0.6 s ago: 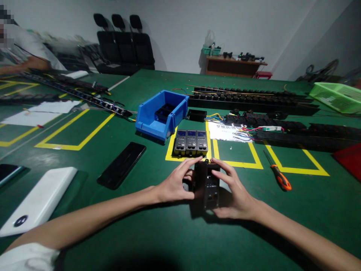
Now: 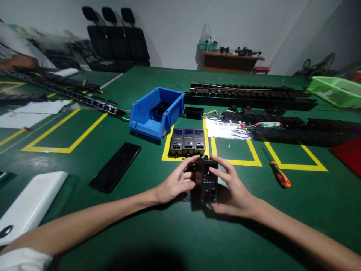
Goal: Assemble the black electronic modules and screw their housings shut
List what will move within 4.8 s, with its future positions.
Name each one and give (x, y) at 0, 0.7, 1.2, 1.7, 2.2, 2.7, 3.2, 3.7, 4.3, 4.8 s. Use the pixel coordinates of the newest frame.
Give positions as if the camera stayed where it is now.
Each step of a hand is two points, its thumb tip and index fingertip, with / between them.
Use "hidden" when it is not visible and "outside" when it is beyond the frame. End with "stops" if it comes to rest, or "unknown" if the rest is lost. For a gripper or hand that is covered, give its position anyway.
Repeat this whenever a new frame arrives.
black module housing: (208, 181) (205, 179) (206, 179) (205, 179) (206, 179) (205, 180) (205, 179) (204, 177) (191, 172) (189, 177)
green circuit board assembly with display: hidden hidden hidden hidden hidden hidden hidden hidden (199, 171) (192, 174)
left hand: (197, 185)/(198, 156) (200, 188)/(203, 164) (201, 190)/(203, 168) (203, 193)/(202, 175) (202, 193)/(201, 170) (202, 193)/(201, 171) (200, 188)/(194, 163) (197, 184)/(192, 164) (188, 171)/(197, 164) (194, 185)/(196, 166)
right hand: (212, 202)/(210, 169) (208, 199)/(208, 168) (209, 188)/(209, 168) (207, 192)/(206, 174) (207, 190)/(206, 173) (209, 190)/(206, 173) (210, 188)/(207, 172) (215, 184)/(211, 170) (208, 203)/(201, 183) (205, 213)/(192, 193)

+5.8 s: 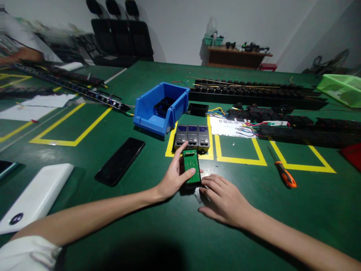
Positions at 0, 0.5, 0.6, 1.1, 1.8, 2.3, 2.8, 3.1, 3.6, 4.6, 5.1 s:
black module housing: (191, 171) (194, 175) (194, 175) (192, 173) (195, 176) (200, 183) (201, 183) (208, 187) (206, 183) stops
green circuit board assembly with display: (192, 167) (195, 171) (195, 172) (193, 169) (196, 173) (201, 180) (195, 177) hidden hidden hidden hidden
black back cover plate: hidden (213, 185) (215, 184) (213, 176) (222, 161) (221, 165) (222, 179) (213, 185) (209, 179) stops
left hand: (197, 169)/(186, 143) (200, 174)/(194, 150) (200, 174)/(194, 150) (197, 170)/(190, 148) (199, 174)/(197, 155) (193, 182)/(205, 159) (197, 189)/(201, 169) (198, 196)/(204, 174) (195, 189)/(199, 168) (195, 188)/(200, 167) (194, 188)/(198, 170)
right hand: (202, 210)/(200, 194) (210, 194)/(215, 186) (213, 190)/(216, 184) (223, 185)/(220, 181) (228, 163)/(224, 156) (226, 171)/(229, 159) (228, 189)/(232, 177) (220, 199)/(222, 183) (220, 190)/(219, 177) stops

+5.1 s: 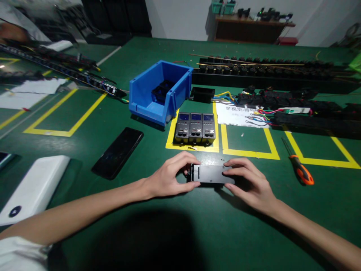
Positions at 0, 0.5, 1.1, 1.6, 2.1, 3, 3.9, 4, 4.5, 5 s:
black back cover plate: (213, 174) (213, 174) (213, 174) (213, 174) (213, 174) (213, 174) (213, 175) (213, 175) (213, 174) (211, 182)
left hand: (197, 185)/(201, 165) (197, 184)/(200, 165) (197, 183)/(201, 165) (197, 183)/(201, 165) (198, 183)/(202, 165) (197, 183)/(202, 165) (196, 183)/(203, 174) (195, 183)/(202, 174) (198, 186)/(202, 164) (198, 195)/(207, 168)

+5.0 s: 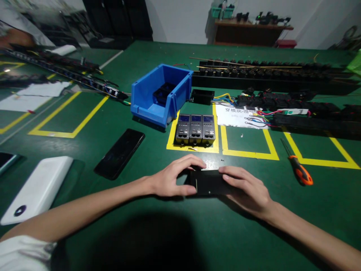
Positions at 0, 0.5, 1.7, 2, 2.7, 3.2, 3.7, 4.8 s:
black module housing: (210, 184) (203, 181) (195, 177) (195, 175) (191, 177) (190, 174) stops
black back cover plate: (212, 182) (205, 180) (198, 175) (197, 172) (193, 173) (191, 170) stops
orange and black screwdriver: (297, 166) (297, 166) (297, 166) (297, 166) (251, 170) (235, 160) stops
left hand: (198, 194)/(207, 168) (211, 179)/(221, 158) (207, 170)/(211, 158) (205, 170)/(210, 157) (200, 169)/(206, 160) (197, 165)/(203, 155) (198, 165)/(205, 155) (198, 166)/(201, 154)
right hand: (225, 192)/(223, 178) (219, 180)/(213, 170) (221, 186)/(211, 169) (283, 172)/(294, 155) (261, 176)/(261, 168) (243, 164)/(244, 157) (242, 163)/(243, 157) (241, 168)/(244, 165)

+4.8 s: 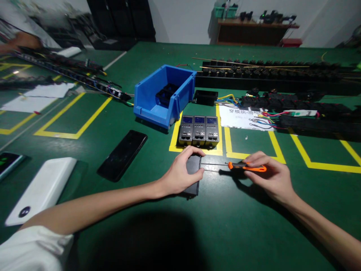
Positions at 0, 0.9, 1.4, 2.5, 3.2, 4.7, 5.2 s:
right hand: (246, 172)/(249, 169) (246, 166)/(240, 167) (249, 170)/(246, 168) (244, 173)/(245, 169) (246, 173)/(247, 168) (245, 174)/(246, 167) (244, 173)/(243, 172)

